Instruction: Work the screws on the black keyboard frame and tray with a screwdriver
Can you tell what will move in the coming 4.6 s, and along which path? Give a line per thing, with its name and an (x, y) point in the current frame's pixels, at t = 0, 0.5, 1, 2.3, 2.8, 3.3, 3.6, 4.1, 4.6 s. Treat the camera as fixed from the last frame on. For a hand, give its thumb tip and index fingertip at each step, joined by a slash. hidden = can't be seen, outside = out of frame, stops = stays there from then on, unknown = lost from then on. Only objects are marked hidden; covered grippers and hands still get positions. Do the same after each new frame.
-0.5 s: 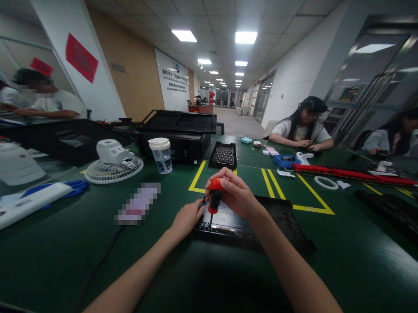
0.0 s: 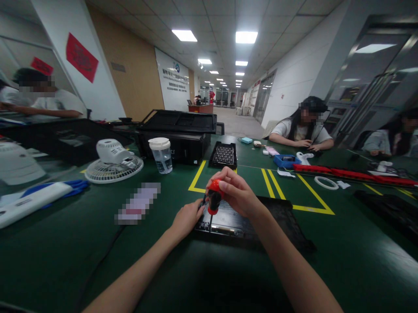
right hand: (220, 184)/(220, 182) (219, 183)/(221, 182) (220, 184)/(223, 182) (213, 188)/(212, 180) (212, 190)/(216, 186) (211, 188)/(220, 186) (210, 187)/(220, 186) (208, 185)/(219, 186) (210, 183)/(221, 187)

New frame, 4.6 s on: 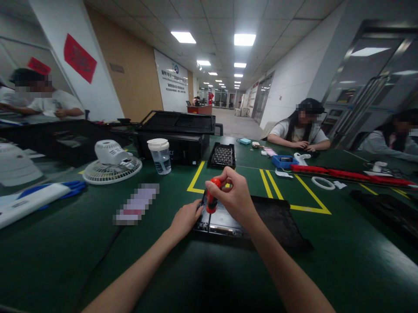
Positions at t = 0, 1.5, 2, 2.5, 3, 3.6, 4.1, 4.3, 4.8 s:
right hand: (208, 182)/(219, 186) (211, 182)/(216, 176) (219, 180)/(211, 185) (220, 181)/(209, 183) (223, 179)/(214, 181) (221, 183)/(211, 184) stops

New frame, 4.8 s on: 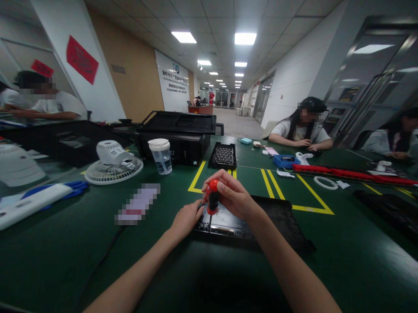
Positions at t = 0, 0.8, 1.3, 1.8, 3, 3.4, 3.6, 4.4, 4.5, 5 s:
right hand: (218, 184)/(211, 182) (217, 186)/(212, 182) (216, 187)/(212, 183) (216, 188)/(215, 184) (212, 187)/(218, 188) (210, 186)/(217, 188) (210, 187)/(219, 188) (208, 184)/(219, 188) stops

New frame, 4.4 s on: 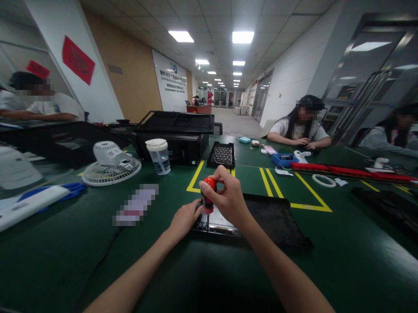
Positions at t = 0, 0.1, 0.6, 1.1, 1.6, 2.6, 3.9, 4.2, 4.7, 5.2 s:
right hand: (203, 183)/(214, 187) (202, 184)/(213, 187) (203, 182)/(215, 187) (203, 182)/(216, 188) (203, 181)/(215, 188) (203, 181)/(214, 180) (212, 181)/(203, 183) (211, 181)/(201, 181) (211, 182)/(202, 180) (209, 184)/(202, 181)

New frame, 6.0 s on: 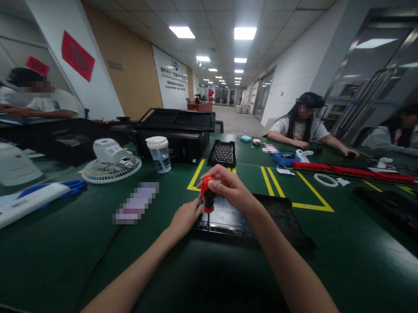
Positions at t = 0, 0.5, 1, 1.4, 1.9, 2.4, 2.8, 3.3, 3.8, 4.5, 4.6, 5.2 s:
right hand: (210, 184)/(204, 179) (210, 183)/(209, 179) (209, 185)/(211, 181) (208, 184)/(212, 182) (204, 184)/(212, 184) (203, 183)/(213, 184) (203, 181)/(214, 185) (205, 180)/(216, 184) (206, 178)/(219, 186) (204, 180)/(214, 188) (204, 180)/(213, 188) (204, 182)/(207, 177)

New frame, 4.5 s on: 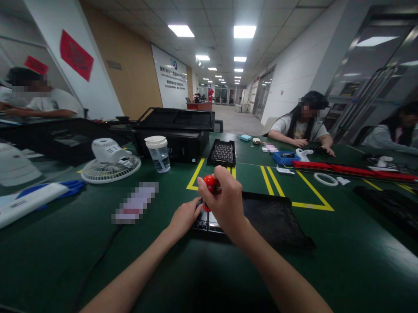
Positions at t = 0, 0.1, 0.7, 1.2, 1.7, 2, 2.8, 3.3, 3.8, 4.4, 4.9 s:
right hand: (202, 180)/(212, 188) (201, 180)/(211, 188) (202, 181)/(206, 177) (200, 185)/(194, 181) (213, 177)/(200, 181) (212, 178)/(202, 183) (212, 178)/(204, 180) (209, 180)/(204, 179) (208, 180)/(205, 179) (206, 183)/(206, 181) (208, 182)/(210, 181)

